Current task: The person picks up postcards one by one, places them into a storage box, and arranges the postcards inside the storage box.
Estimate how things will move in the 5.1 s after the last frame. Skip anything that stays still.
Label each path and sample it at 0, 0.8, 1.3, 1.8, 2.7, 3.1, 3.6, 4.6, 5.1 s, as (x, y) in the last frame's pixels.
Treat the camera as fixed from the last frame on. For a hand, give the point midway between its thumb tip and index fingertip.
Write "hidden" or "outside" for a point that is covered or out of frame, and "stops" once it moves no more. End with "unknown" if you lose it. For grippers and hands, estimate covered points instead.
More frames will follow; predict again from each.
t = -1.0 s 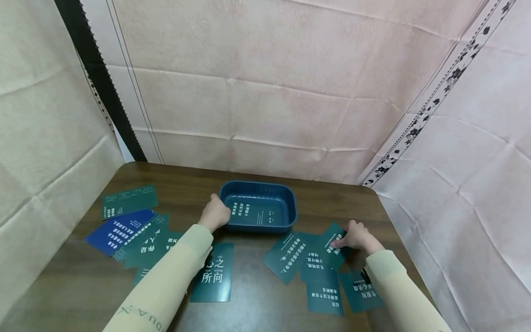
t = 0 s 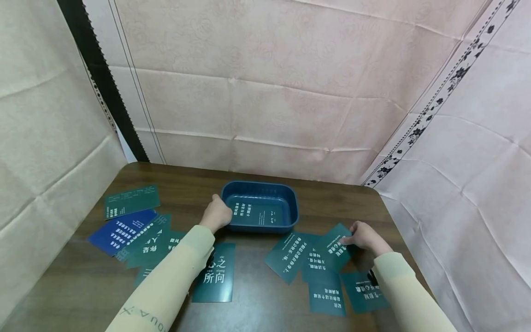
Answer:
green postcard with two lines of bold white text: (336, 246) (344, 242) (340, 214) (314, 199) (272, 201) (262, 206) (259, 206) (253, 209) (248, 213)
right hand: (344, 237) (361, 232) (359, 211) (334, 200) (291, 197) (280, 200) (276, 201) (272, 201) (270, 200)

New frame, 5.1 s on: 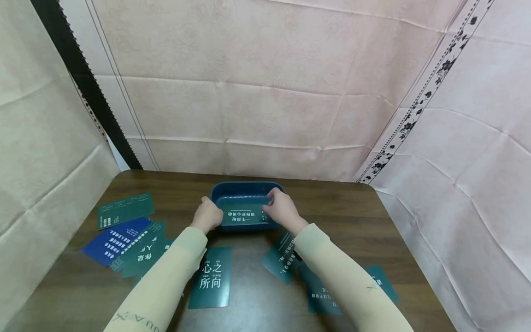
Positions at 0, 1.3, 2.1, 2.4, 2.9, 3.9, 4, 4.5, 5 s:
green postcard with long lines of white text: (282, 258) (282, 258) (283, 256) (283, 256) (283, 256) (295, 248) (295, 248) (300, 245) (306, 239)
right hand: (264, 201) (289, 237) (284, 240) (285, 242) (286, 239) (302, 233) (304, 233) (311, 225) (317, 219)

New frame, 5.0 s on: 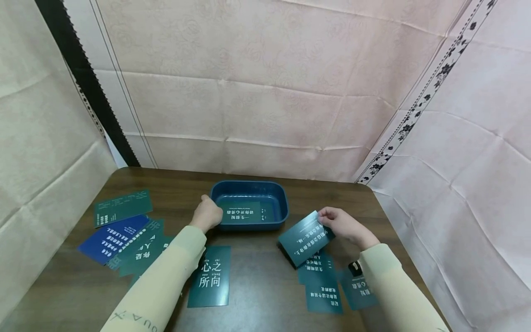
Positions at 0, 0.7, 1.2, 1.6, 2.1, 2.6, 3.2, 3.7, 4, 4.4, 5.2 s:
green postcard with long lines of white text: (306, 239) (294, 213) (272, 204) (257, 204) (248, 205) (245, 211) stops
right hand: (317, 218) (310, 200) (291, 195) (272, 195) (262, 196) (261, 204) (260, 214) (260, 214) (261, 210) (262, 204) (295, 226)

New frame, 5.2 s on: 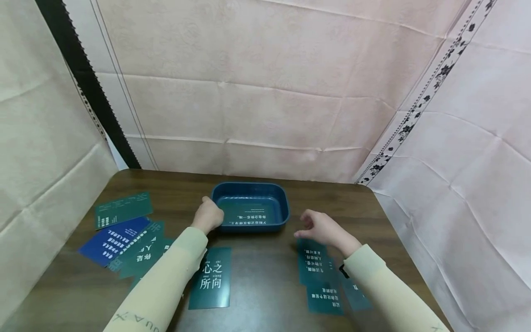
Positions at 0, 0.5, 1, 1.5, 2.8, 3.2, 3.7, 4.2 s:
green postcard with four short lines of white text: (314, 261) (314, 261) (316, 258) (316, 261) (319, 263) (320, 260) (323, 262) (324, 266)
right hand: (295, 227) (307, 241) (306, 244) (305, 244) (307, 246) (307, 245) (310, 246) (313, 239)

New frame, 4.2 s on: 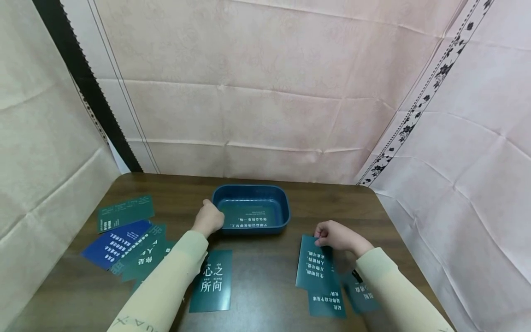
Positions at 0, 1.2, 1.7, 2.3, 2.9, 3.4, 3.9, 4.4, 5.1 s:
green postcard with four short lines of white text: (315, 263) (314, 219) (297, 203) (267, 203) (248, 209) (246, 214) stops
right hand: (314, 241) (330, 206) (316, 199) (284, 195) (267, 205) (263, 211) (261, 217) (259, 206) (274, 206)

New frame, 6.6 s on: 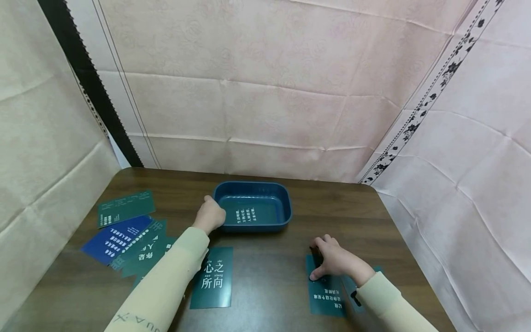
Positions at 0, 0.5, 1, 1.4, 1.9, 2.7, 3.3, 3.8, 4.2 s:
green postcard with small drawing and white text: (325, 285) (324, 285) (324, 286) (325, 286) (325, 286) (326, 287) (326, 285) (326, 276) (325, 257)
right hand: (308, 261) (309, 263) (310, 265) (311, 266) (311, 266) (313, 262) (317, 253) (323, 243) (330, 226)

